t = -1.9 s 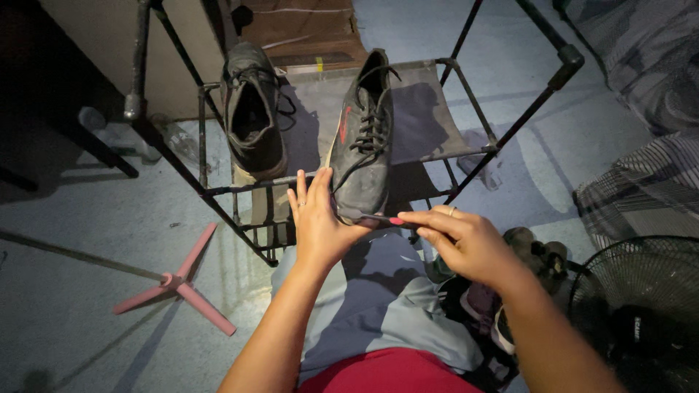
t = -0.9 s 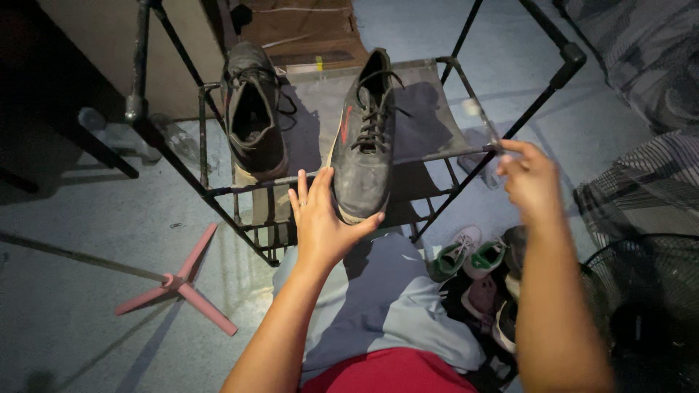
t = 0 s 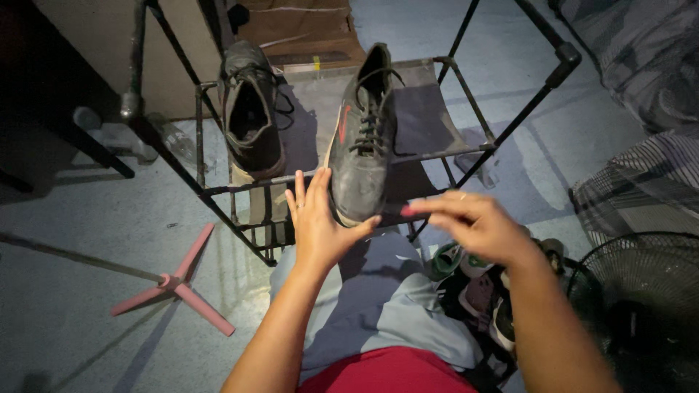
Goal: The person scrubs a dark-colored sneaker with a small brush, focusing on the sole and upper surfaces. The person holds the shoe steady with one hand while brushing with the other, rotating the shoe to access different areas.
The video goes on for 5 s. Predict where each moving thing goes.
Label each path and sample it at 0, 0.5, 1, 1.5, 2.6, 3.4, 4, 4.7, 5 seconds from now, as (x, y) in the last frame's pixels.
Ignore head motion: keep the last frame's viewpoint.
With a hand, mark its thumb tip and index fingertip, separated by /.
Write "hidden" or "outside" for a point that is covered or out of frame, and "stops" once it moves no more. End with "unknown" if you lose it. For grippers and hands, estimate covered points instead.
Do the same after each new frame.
black and pink toothbrush: (405, 211) (432, 174) (392, 222) (367, 115) (382, 113) (376, 171) (419, 164) (436, 192) (432, 181)
right hand: (434, 217)/(416, 201) (444, 196)/(439, 177) (408, 239)/(399, 220) (395, 125)/(378, 111) (409, 122)/(393, 108) (407, 173)/(385, 165) (441, 180)/(431, 159) (452, 214)/(443, 194) (442, 207)/(439, 185)

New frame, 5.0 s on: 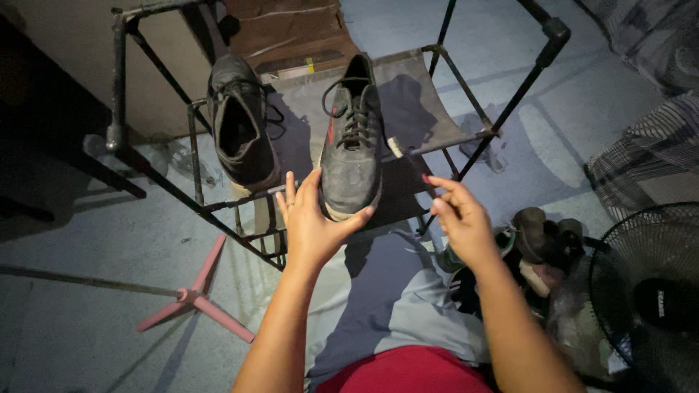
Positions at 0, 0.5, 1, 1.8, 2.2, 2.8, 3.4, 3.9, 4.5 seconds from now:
black and pink toothbrush: (424, 178) (411, 177) (412, 194) (413, 189) (376, 220) (424, 182) (375, 223) (379, 222) (397, 180)
right hand: (436, 204)/(431, 182) (420, 203)/(416, 181) (421, 220)/(415, 197) (424, 214)/(419, 193) (400, 240)/(390, 216) (436, 207)/(433, 184) (400, 242)/(388, 218) (405, 235)/(397, 216) (420, 197)/(415, 180)

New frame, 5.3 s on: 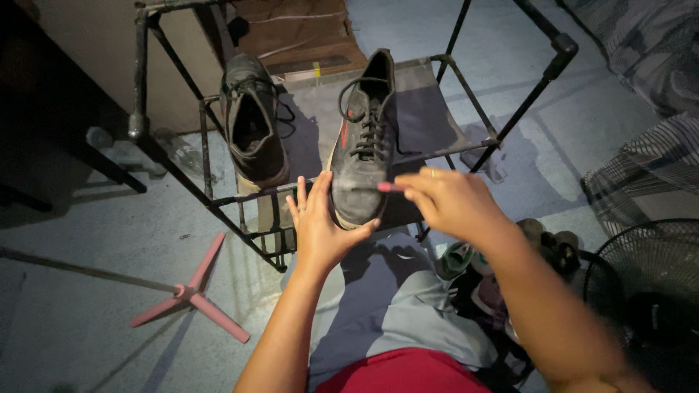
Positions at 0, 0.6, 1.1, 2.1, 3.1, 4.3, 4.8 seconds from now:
black and pink toothbrush: (384, 187) (389, 209) (364, 135) (399, 214) (407, 223) (396, 215) (417, 187)
left hand: (376, 224)/(327, 172) (377, 222)/(322, 169) (377, 221)/(303, 164) (374, 224)/(328, 168) (374, 217)/(334, 164) stops
right hand: (410, 191)/(401, 180) (416, 210)/(405, 199) (389, 143)/(388, 138) (427, 220)/(415, 207) (428, 236)/(418, 223) (419, 226)/(410, 212) (433, 205)/(426, 192)

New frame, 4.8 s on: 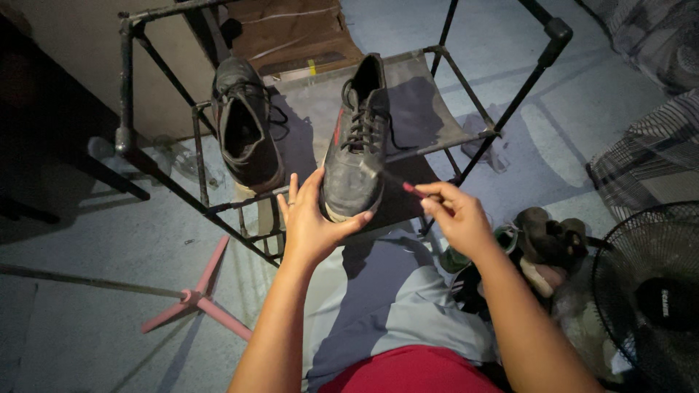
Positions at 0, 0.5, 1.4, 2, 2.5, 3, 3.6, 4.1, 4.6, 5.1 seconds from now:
dark gray sneaker with red stripe: (356, 139) (356, 140) (357, 140) (368, 134) (384, 140) (373, 148) (375, 144) (379, 134) (375, 136) (361, 141)
black and pink toothbrush: (407, 187) (398, 203) (427, 172) (451, 191) (404, 203) (487, 158) (407, 175) (449, 162) (410, 166) (465, 125)
left hand: (369, 219)/(321, 169) (368, 218)/(321, 169) (369, 217)/(322, 167) (378, 111)/(364, 95) (365, 112)/(357, 115) (363, 119)/(359, 135) (358, 117)/(363, 134) (355, 141)/(335, 131) (356, 182)/(329, 133) (295, 137)/(291, 117)
right hand: (424, 204)/(417, 191) (422, 218)/(413, 202) (442, 194)/(439, 181) (467, 218)/(463, 204) (424, 227)/(421, 209) (487, 187)/(490, 174) (417, 199)/(416, 180) (452, 188)/(453, 169) (416, 190)/(417, 171) (457, 166)/(462, 142)

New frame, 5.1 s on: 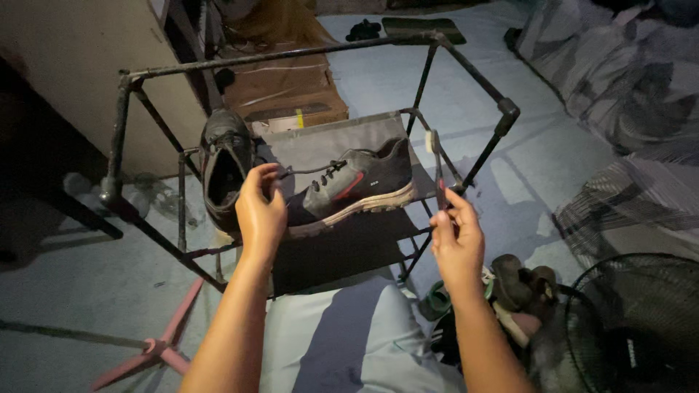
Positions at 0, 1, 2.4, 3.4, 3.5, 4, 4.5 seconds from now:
black and pink toothbrush: (440, 180) (440, 194) (427, 203) (441, 208) (439, 214) (355, 255) (343, 258)
left hand: (280, 185)/(277, 167) (304, 199)/(298, 204) stops
right hand: (434, 218)/(438, 195) (441, 227)/(445, 205) (430, 232)/(433, 210) (443, 239)/(447, 220) (441, 244)/(444, 225) (369, 282)/(365, 259) (365, 278)/(358, 258)

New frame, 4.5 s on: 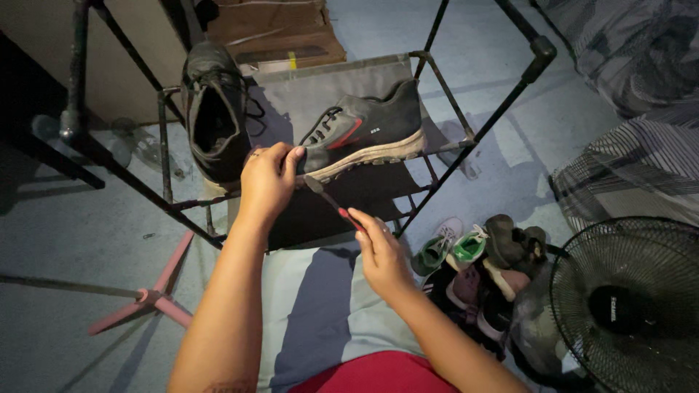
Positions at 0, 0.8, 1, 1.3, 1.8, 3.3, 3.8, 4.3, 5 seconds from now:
black and pink toothbrush: (341, 211) (366, 198) (342, 205) (391, 191) (370, 197) (371, 175) (347, 179) (458, 140) (428, 142)
right hand: (362, 232)/(356, 211) (377, 218)/(377, 200) (359, 224)/(355, 206) (401, 210)/(402, 194) (387, 221)/(387, 199) (391, 207)/(388, 177) (369, 208)/(360, 178) (462, 171)/(465, 144) (435, 174)/(434, 145)

